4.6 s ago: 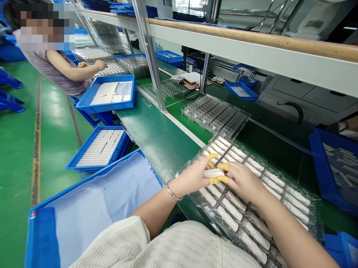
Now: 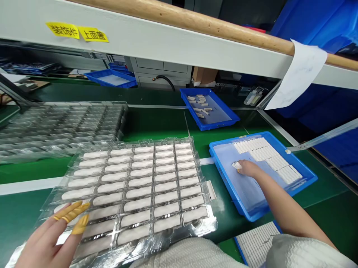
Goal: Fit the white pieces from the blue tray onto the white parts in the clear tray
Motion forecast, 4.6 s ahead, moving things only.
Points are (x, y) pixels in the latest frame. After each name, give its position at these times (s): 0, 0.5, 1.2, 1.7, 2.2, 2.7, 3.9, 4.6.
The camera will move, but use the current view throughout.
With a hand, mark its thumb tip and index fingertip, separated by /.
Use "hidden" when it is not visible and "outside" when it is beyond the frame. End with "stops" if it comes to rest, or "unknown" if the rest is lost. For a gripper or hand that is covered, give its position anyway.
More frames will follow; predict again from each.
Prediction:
bunch of white plastic pieces: (237, 165) (254, 154) (234, 142) (109, 221) (103, 222) (98, 226) (110, 213) (118, 218)
right hand: (238, 169)/(239, 167) (255, 154)/(258, 153) (230, 148)/(230, 147) (102, 241)/(79, 234) (104, 230)/(111, 227) (107, 233)/(102, 234) (114, 219)/(114, 214) (109, 234)/(98, 230)

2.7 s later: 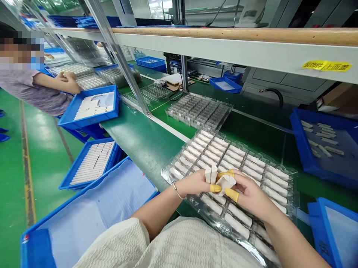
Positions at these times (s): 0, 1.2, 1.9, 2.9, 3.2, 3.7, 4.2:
bunch of white plastic pieces: (219, 179) (225, 177) (226, 184) (229, 168) (225, 166) (219, 172) (219, 176)
left hand: (224, 192)/(218, 189) (230, 195)/(225, 189) (223, 195)/(223, 189) (230, 180)/(226, 161) (242, 179)/(239, 164) (228, 176)/(230, 165) (220, 176)/(219, 173)
right hand: (224, 188)/(219, 185) (227, 182)/(226, 180) (223, 189)/(218, 181) (240, 172)/(235, 169) (236, 170)/(232, 166) (223, 174)/(219, 167) (228, 176)/(227, 169)

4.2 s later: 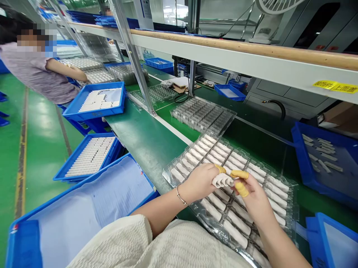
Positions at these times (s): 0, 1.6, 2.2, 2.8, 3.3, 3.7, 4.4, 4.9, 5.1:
bunch of white plastic pieces: (223, 181) (196, 163) (161, 157) (161, 160) (179, 170) (168, 163) (175, 169) (169, 162) (159, 158)
white plastic piece: hidden (219, 174) (202, 159) (185, 162) hidden hidden hidden hidden hidden
white plastic piece: hidden hidden hidden hidden hidden (191, 164) (197, 171) (185, 165) (185, 163)
left hand: (223, 181)/(223, 178) (213, 173)/(204, 172) (173, 158)/(175, 155) (169, 163)/(171, 156) (178, 171)/(180, 171) (181, 167)/(185, 161) (189, 173)/(189, 169) (181, 166)/(180, 165) (170, 159)/(169, 152)
right hand: (232, 181)/(230, 175) (225, 181)/(224, 173) (204, 164)/(206, 162) (188, 163)/(192, 165) (181, 165)/(184, 169) (200, 168)/(196, 167) (206, 177)/(201, 178) (190, 169)/(192, 169) (190, 166)/(191, 165)

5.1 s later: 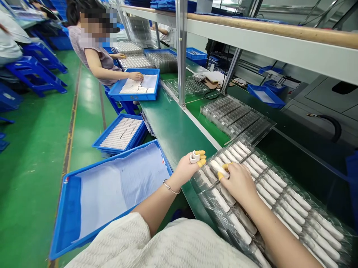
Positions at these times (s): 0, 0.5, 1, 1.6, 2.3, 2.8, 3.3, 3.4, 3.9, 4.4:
bunch of white plastic pieces: (194, 157) (199, 162) (215, 179) hidden hidden hidden hidden hidden hidden hidden
white plastic piece: hidden hidden (224, 174) (233, 180) (232, 186) (230, 185) (220, 176) (217, 175) (206, 175) (203, 174)
white plastic piece: hidden hidden hidden (211, 177) (211, 181) (206, 179) (204, 167) (201, 165) (183, 160) (184, 160)
left hand: (207, 161)/(204, 153) (206, 167)/(207, 161) (218, 178)/(218, 176) (222, 180)/(225, 173) (224, 182)/(231, 175) (227, 189)/(227, 181) (223, 177)/(214, 174) (219, 172)/(212, 173) (195, 161)/(194, 156) (196, 160)/(195, 156)
right hand: (223, 174)/(224, 172) (214, 171)/(215, 169) (230, 174)/(228, 175) (249, 195)/(241, 188) (248, 200)/(239, 198) (244, 194)/(240, 195) (224, 183)/(225, 180) (220, 181)/(221, 178) (210, 180)/(213, 181) (209, 177)/(207, 181)

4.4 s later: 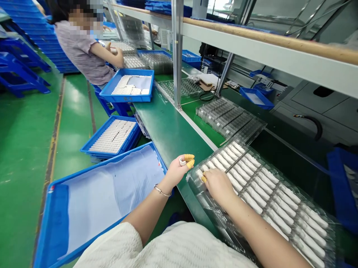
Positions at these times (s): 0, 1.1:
left hand: (194, 162)/(193, 157) (226, 141)/(230, 136)
right hand: (207, 178)/(206, 181) (241, 145)/(243, 147)

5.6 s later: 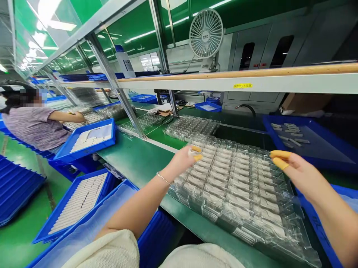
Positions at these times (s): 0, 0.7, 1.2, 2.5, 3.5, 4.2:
white plastic piece: (192, 152) (262, 208) (261, 210) (280, 220) (276, 219) (282, 217)
empty clear plastic tray: (232, 179) (220, 169) stops
left hand: (198, 155)/(196, 151) (249, 212)/(248, 197) (251, 218)/(252, 205) (269, 228)/(272, 216) (262, 227)/(267, 221) (259, 220)/(272, 216)
right hand: (274, 160)/(270, 155) (278, 222)/(274, 219) (275, 223)/(270, 219) (280, 228)/(287, 234) (278, 224)/(277, 222) outside

